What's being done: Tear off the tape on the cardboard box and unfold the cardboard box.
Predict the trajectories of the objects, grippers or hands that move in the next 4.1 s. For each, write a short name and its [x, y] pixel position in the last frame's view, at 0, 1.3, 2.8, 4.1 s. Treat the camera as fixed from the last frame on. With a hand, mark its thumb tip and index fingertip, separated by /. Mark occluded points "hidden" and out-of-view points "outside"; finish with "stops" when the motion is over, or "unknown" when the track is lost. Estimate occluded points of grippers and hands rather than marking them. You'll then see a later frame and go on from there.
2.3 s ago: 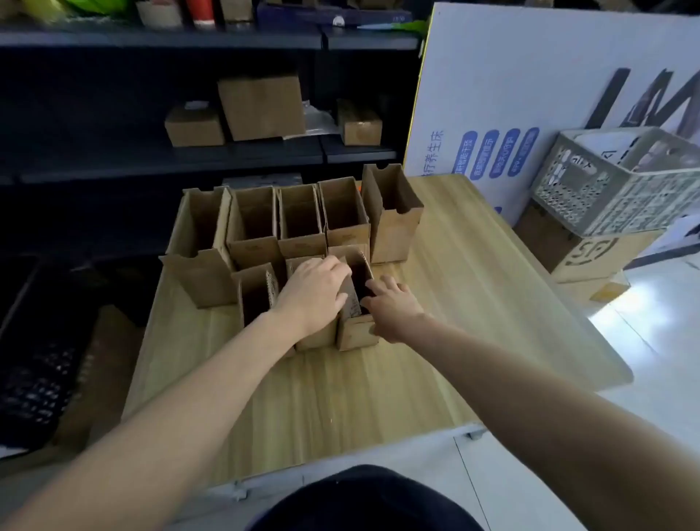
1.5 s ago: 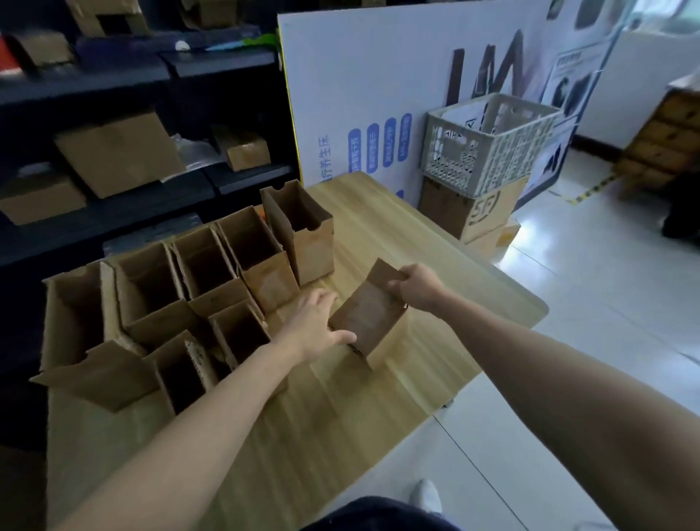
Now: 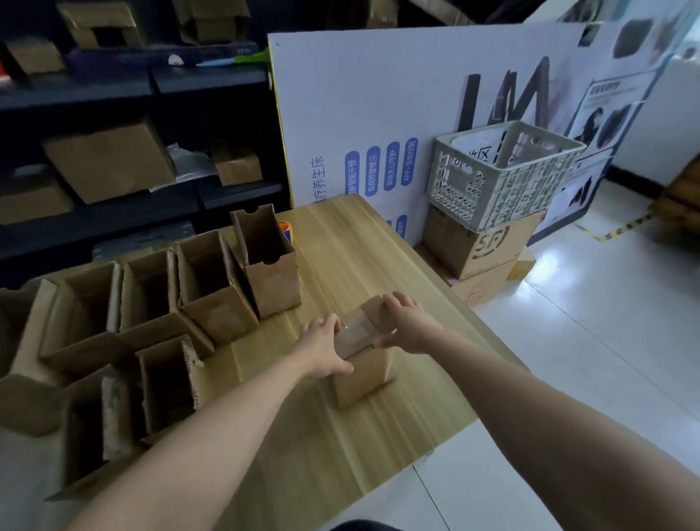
small brown cardboard box: [362, 356] [355, 346] [345, 339] [345, 337]
strip of clear tape: hidden [358, 351] [337, 315] [329, 316]
left hand: [354, 368]/[338, 330] [314, 317]/[313, 332] [329, 316]/[329, 312] [317, 309]/[321, 310]
right hand: [373, 342]/[382, 292] [388, 325]/[389, 320] [355, 340]/[342, 291] [354, 338]/[342, 291]

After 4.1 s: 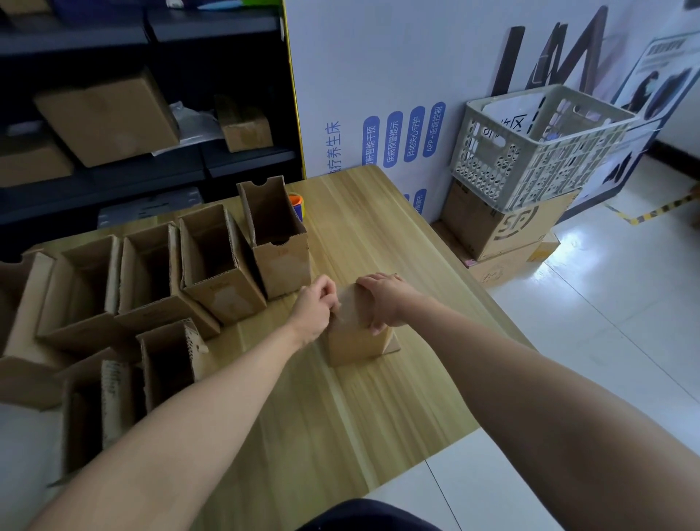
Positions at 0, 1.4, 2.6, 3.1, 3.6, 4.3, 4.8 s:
small brown cardboard box: [358, 330] [352, 325] [362, 360] [350, 340] [356, 350] [347, 349] [347, 353]
strip of clear tape: [341, 307] [339, 295] [350, 319] [327, 317] [330, 323] [266, 306] [279, 354]
left hand: [329, 298]/[333, 300] [329, 298]/[329, 297] [346, 319]/[344, 312] [307, 321]/[303, 320] [338, 324]/[325, 313] [223, 301]/[225, 295] [270, 381]/[282, 385]
right hand: [368, 332]/[357, 278] [350, 317]/[367, 263] [339, 367]/[365, 305] [377, 360]/[368, 308] [347, 356]/[353, 313] [344, 358]/[355, 315] [343, 360]/[355, 316]

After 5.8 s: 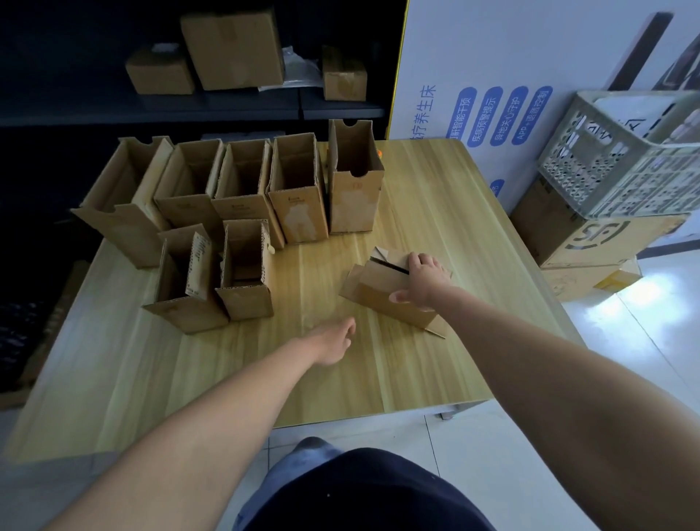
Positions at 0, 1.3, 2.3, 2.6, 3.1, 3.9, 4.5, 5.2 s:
strip of clear tape: hidden [343, 319] [354, 312] [355, 316] [347, 309] [327, 293] [336, 300] [346, 304]
left hand: [350, 338]/[352, 334] [324, 317]/[333, 318] [330, 315]/[335, 311] [338, 316]/[342, 317] [326, 321]/[334, 310] [316, 265]/[321, 268] [337, 302]/[339, 303] [313, 303]/[315, 296]
right hand: [388, 294]/[411, 255] [390, 291]/[411, 253] [390, 293]/[409, 257] [390, 294]/[409, 258] [382, 268]/[381, 246] [361, 298]/[351, 298] [352, 297]/[351, 293] [413, 252]/[413, 244]

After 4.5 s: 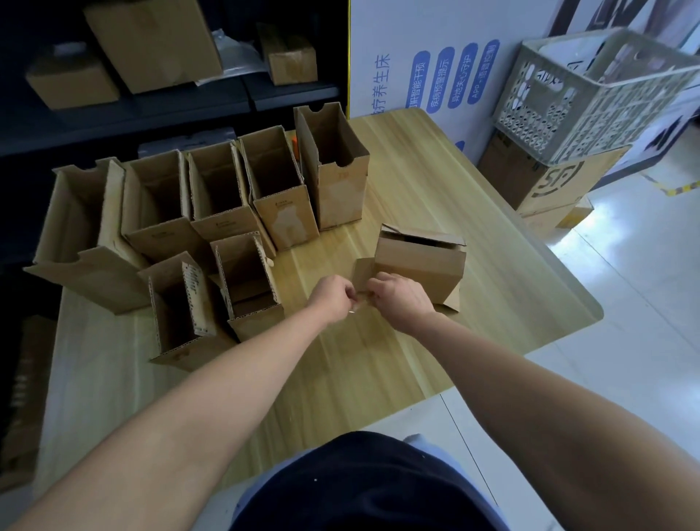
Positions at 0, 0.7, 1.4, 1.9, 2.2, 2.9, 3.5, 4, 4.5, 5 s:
small brown cardboard box: [417, 266] [410, 268] [414, 273] [428, 249] [426, 241] [435, 226] [457, 254] [461, 285] [451, 290] [453, 290]
left hand: [353, 303]/[355, 303] [324, 308]/[324, 300] [404, 231]/[378, 231] [398, 250]/[382, 224] [412, 235]/[381, 226] [395, 204]/[387, 203] [429, 211]/[407, 231] [439, 269]/[432, 253] [426, 293]/[425, 270] [440, 301]/[422, 269]
right hand: [369, 294]/[365, 290] [424, 236]/[419, 227] [428, 233]/[439, 231] [453, 210]/[460, 230] [449, 206]/[457, 221] [481, 233]/[478, 221] [495, 299]/[486, 286] [483, 276]/[474, 248] [485, 303]/[463, 273] [486, 290]/[502, 274]

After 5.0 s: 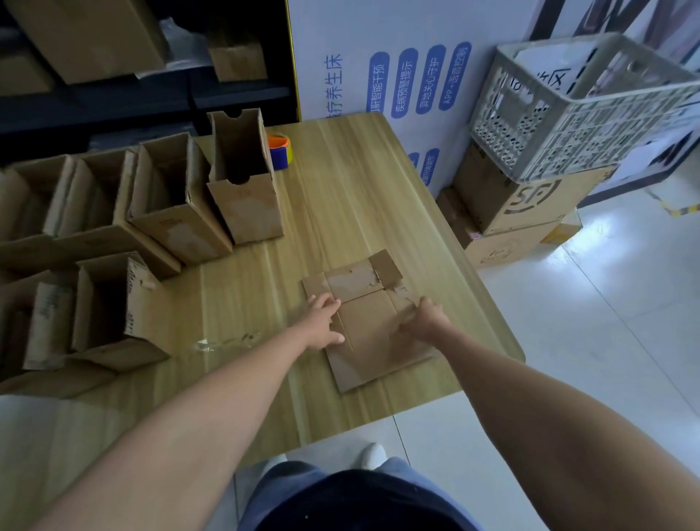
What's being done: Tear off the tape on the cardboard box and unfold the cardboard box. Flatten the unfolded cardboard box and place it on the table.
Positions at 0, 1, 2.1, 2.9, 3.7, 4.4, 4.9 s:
small brown cardboard box: [365, 322] [343, 286] [363, 279] [346, 252] stops
small brown cardboard box: [121, 313] [121, 313] [121, 313] [121, 313] [105, 271] [353, 334] [358, 340]
left hand: [344, 336]/[335, 296] [334, 268]/[325, 266] [346, 305]/[348, 263] [229, 251]/[240, 231] [21, 237]/[32, 220] [333, 320]/[335, 291] [331, 331]/[333, 323]
right hand: [396, 327]/[422, 309] [348, 282]/[337, 275] [391, 300]/[382, 256] [261, 268]/[258, 244] [87, 246]/[91, 249] [374, 326]/[382, 327] [362, 362]/[379, 300]

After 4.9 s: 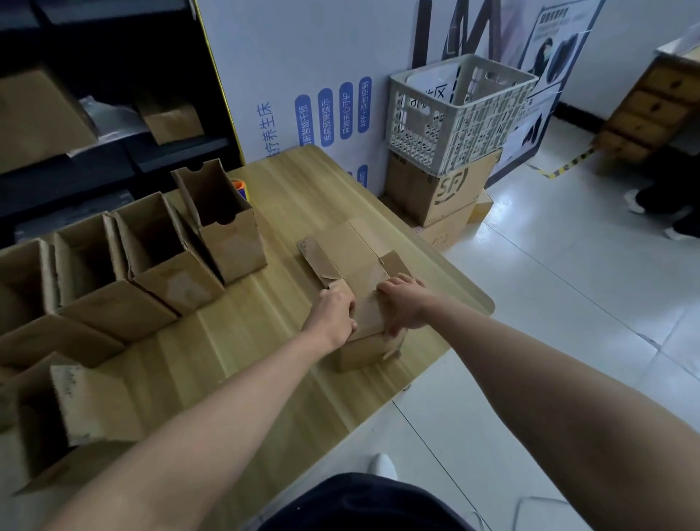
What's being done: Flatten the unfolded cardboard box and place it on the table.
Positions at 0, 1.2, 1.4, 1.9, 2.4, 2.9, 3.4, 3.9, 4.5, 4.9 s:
small brown cardboard box: [367, 326] [368, 330] [369, 331] [369, 322] [369, 302] [360, 293] [341, 280] [338, 260] [303, 265] [292, 274]
strip of clear tape: hidden [365, 311] [366, 312] [348, 299] [324, 280] [331, 266] [284, 269] [272, 331] [282, 353] [258, 379]
left hand: [349, 319]/[349, 312] [357, 312]/[358, 305] [358, 309]/[360, 311] [345, 283]/[342, 283] [281, 266]/[284, 252] [329, 266]/[321, 273] [264, 266]/[272, 264] [260, 329]/[266, 329] [279, 361]/[282, 368] [257, 370]/[258, 373]
right hand: [381, 338]/[375, 286] [380, 339]/[379, 292] [379, 338]/[380, 295] [391, 333]/[390, 289] [381, 318]/[389, 258] [371, 314]/[383, 255] [358, 300]/[363, 239] [354, 275]/[362, 220] [320, 277]/[321, 223] [306, 288]/[311, 232]

